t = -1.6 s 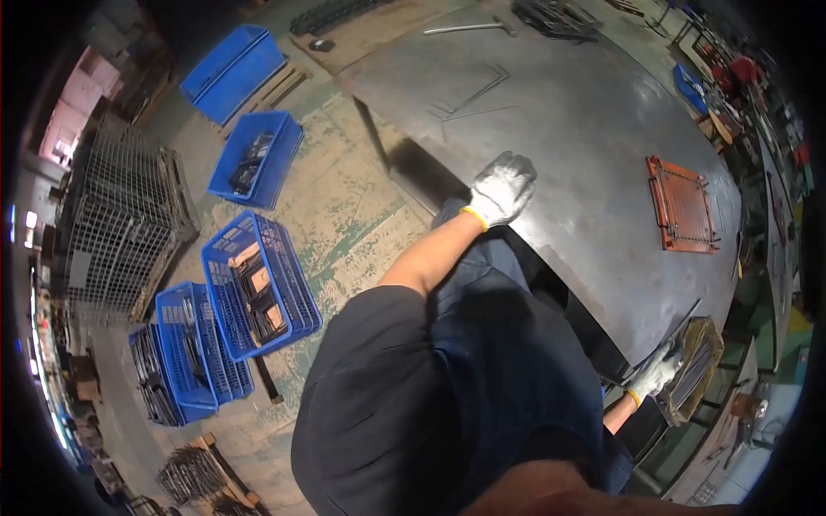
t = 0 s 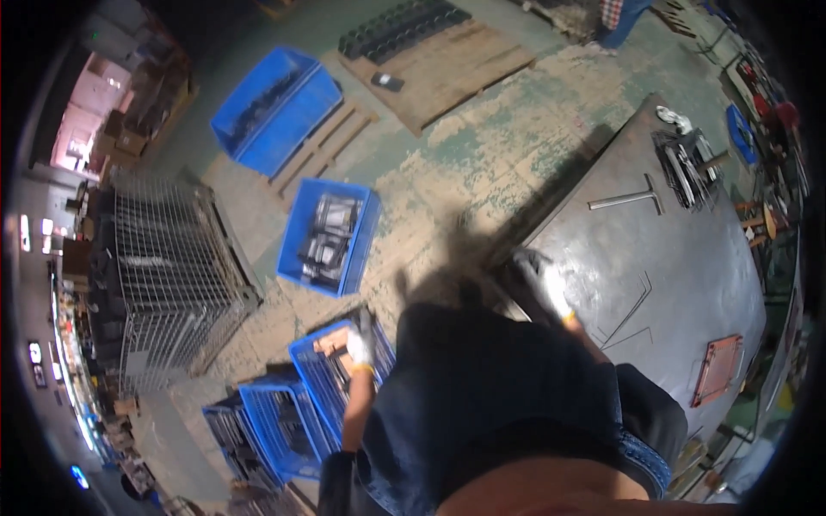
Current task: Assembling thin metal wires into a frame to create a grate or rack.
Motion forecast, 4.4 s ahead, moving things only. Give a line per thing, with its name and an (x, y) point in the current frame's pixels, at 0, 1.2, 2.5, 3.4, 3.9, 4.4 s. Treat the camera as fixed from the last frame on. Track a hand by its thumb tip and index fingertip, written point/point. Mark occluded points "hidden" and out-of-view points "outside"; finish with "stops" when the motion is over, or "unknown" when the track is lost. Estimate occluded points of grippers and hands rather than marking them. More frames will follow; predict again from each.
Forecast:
left hand: (369, 316)/(361, 313) (391, 311)/(393, 312) (353, 279)/(355, 281) (351, 189)/(348, 207) (357, 183)/(349, 195) (357, 172)/(349, 188)
right hand: (520, 265)/(515, 255) (544, 230)/(547, 230) (491, 155)/(502, 161) (348, 193)/(377, 190) (335, 189)/(369, 188) (340, 183)/(372, 181)

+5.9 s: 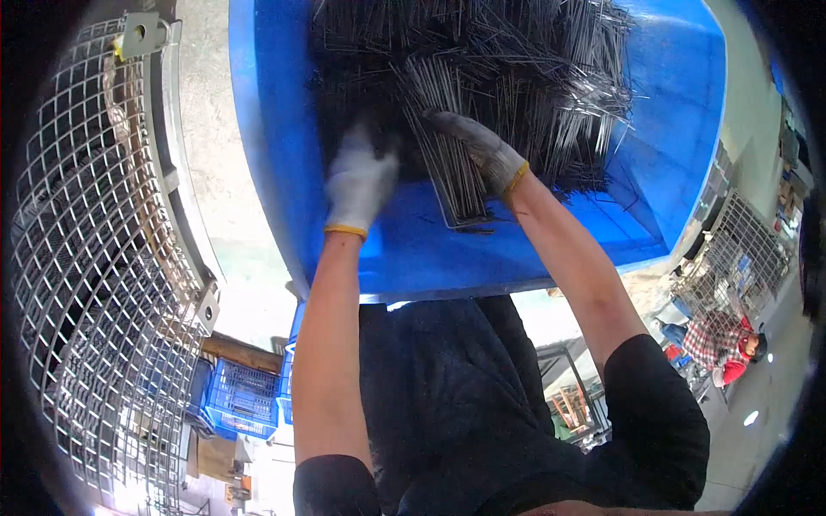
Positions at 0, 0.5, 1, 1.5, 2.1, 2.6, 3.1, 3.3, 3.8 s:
bundle of bent metal wires: (445, 139) (418, 139) (500, 150) (436, 142) (562, 181) (551, 301) (559, 315) (532, 313) (489, 351)
left hand: (388, 138)/(364, 131) (334, 143)/(321, 158) (352, 134)/(324, 144) (385, 132)/(369, 126) (329, 127)/(307, 138) (257, 273)/(235, 252) (227, 290)/(215, 276) (197, 270)/(182, 252) (245, 169)/(233, 154)
right hand: (436, 118)/(419, 115) (399, 132)/(394, 138) (495, 133)/(471, 141) (419, 149)/(435, 143) (564, 180)/(527, 174) (579, 295)/(527, 275) (583, 306)/(559, 280) (556, 309)/(535, 278) (515, 348)/(507, 323)

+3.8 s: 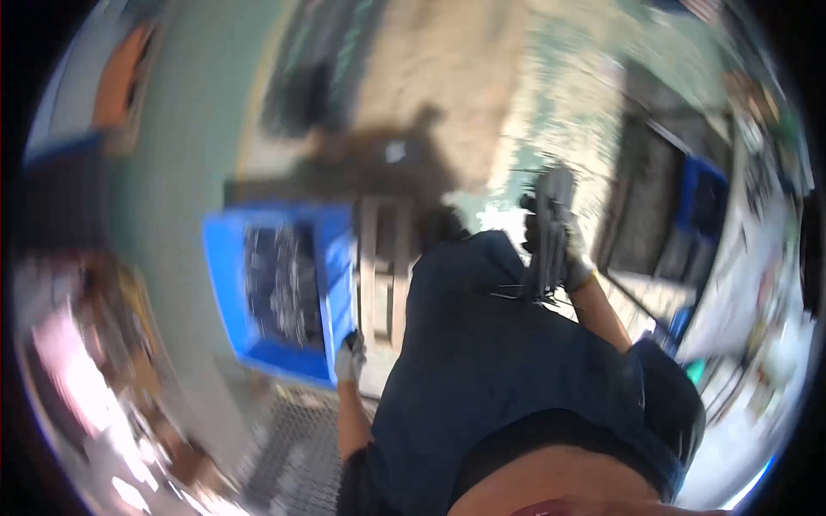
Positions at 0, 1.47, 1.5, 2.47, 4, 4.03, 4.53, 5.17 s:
bundle of bent metal wires: (549, 235) (611, 293) (613, 299) (664, 322) hidden hidden hidden hidden
left hand: (359, 336)/(358, 336) (425, 93)/(421, 93) (433, 89)/(429, 89) (369, 207)/(367, 204) (351, 268)/(359, 268) (349, 271)/(360, 271) (297, 258)/(298, 270) (271, 249)/(283, 260)
right hand: (559, 203)/(531, 200) (628, 297)/(630, 278) (631, 300)/(632, 282) (664, 363)/(671, 356) (383, 72)/(388, 68) (361, 82)/(365, 77) (298, 215)/(306, 203) (311, 222)/(320, 199)

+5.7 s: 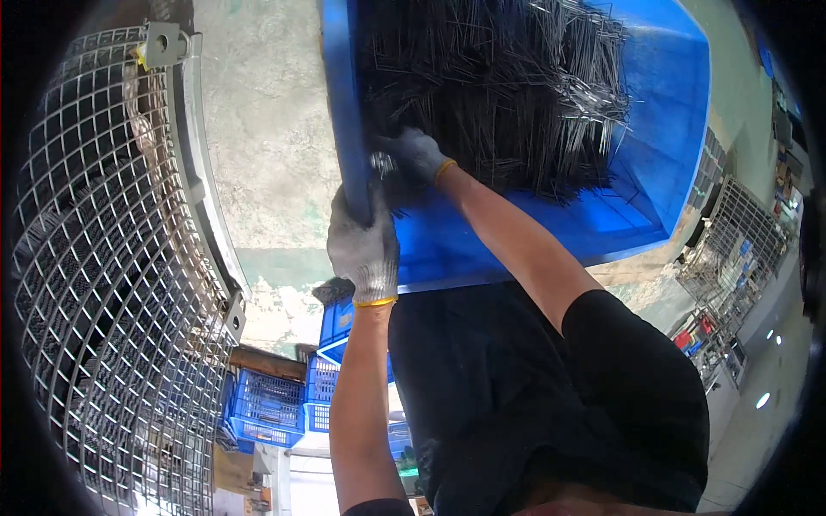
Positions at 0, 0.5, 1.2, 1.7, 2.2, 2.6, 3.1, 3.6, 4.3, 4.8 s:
bundle of bent metal wires: (391, 157) (378, 163) (382, 158) (378, 158) (370, 158) (364, 153) (369, 145) (383, 137) (410, 102) (400, 112)
left hand: (380, 181)/(346, 186) (351, 176)/(323, 185) (349, 173)/(321, 184) (352, 167)/(322, 183) (344, 168)/(311, 184) (327, 170)/(303, 186) (326, 167)/(298, 182) (353, 164)/(288, 145) (436, 101)/(407, 111) (439, 148)/(404, 153)
right hand: (369, 140)/(395, 145) (359, 140)/(366, 137) (369, 133)/(359, 137) (365, 152)/(356, 131) (360, 144)/(341, 129) (344, 146)/(341, 144) (357, 115)/(337, 119) (368, 111)/(348, 117) (405, 108)/(383, 92) (378, 123)/(376, 110)

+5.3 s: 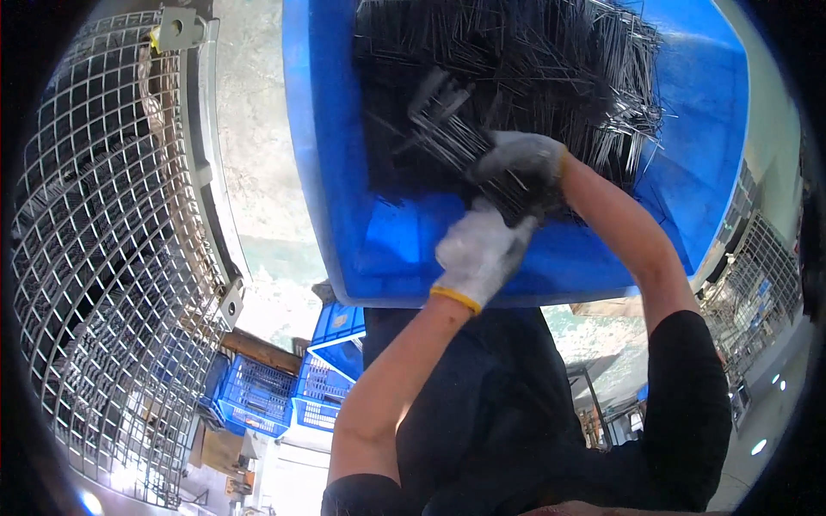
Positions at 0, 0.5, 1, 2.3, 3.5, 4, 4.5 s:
bundle of bent metal wires: (480, 152) (531, 155) (657, 291) (600, 353) (528, 429) (495, 445) (481, 419)
left hand: (532, 216)/(482, 213) (406, 239)/(405, 216) (444, 251)/(470, 237) (549, 327)/(556, 331) (540, 397)/(535, 406) (494, 440)/(487, 442) (475, 381)/(466, 378)
right hand: (470, 175)/(452, 166) (561, 143)/(507, 129) (676, 313)/(620, 263) (647, 353)/(644, 328) (541, 451)/(549, 442) (507, 454)/(508, 449) (487, 420)/(480, 416)

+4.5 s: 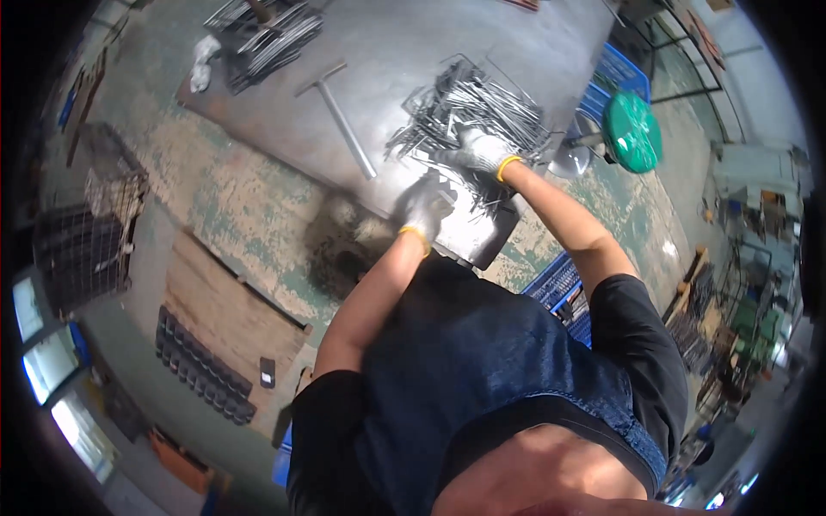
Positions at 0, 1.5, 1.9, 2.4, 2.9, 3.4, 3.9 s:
left hand: (432, 171)/(442, 176) (384, 308)/(393, 301) (364, 295)/(372, 283) (415, 354)/(420, 342) (410, 409)/(428, 421) (392, 425)/(411, 423) (394, 426)/(414, 421)
right hand: (440, 158)/(454, 132) (347, 92)/(346, 85) (262, 195)/(272, 185) (287, 298)/(290, 287) (285, 376)/(284, 363) (280, 359)/(273, 352) (283, 362)/(275, 353)

